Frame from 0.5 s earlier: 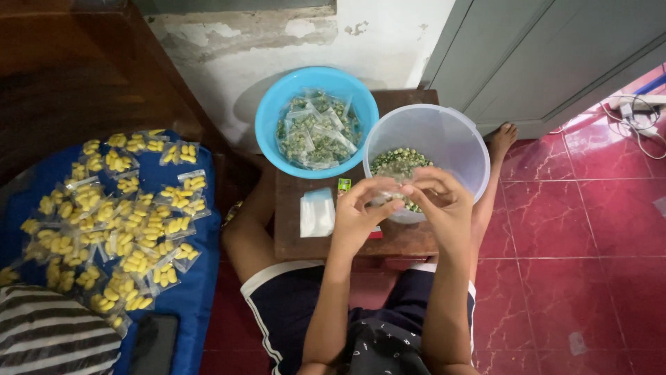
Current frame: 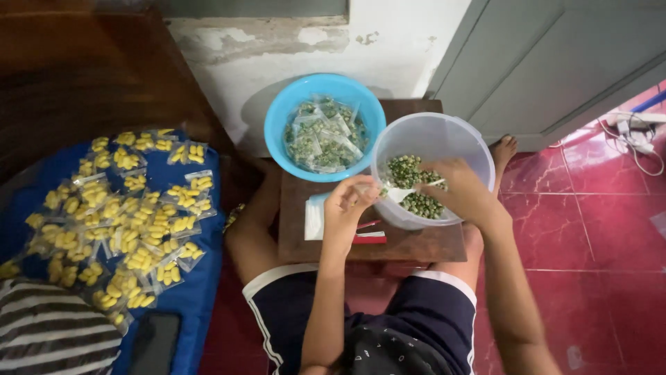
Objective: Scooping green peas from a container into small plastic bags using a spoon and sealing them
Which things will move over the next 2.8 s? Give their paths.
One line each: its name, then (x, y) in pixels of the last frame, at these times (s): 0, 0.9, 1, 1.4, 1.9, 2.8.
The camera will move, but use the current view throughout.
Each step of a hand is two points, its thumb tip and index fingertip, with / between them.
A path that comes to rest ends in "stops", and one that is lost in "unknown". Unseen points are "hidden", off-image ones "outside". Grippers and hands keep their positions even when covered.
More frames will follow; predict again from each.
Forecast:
small clear plastic bag of peas: (370, 192) (365, 193) (365, 194) (355, 187) (359, 187) (365, 190)
white plastic spoon: (408, 192) (409, 191) (409, 191) (413, 202) (409, 170) (406, 157)
left hand: (376, 191)/(370, 179) (374, 195)/(369, 177) (378, 201)/(368, 180) (366, 196)/(356, 173) (367, 197)/(357, 175) (375, 199)/(365, 172)
right hand: (418, 190)/(418, 167) (425, 201)/(415, 173) (425, 204)/(416, 183) (430, 204)/(431, 197) (432, 174)/(443, 181) (446, 167)/(431, 153)

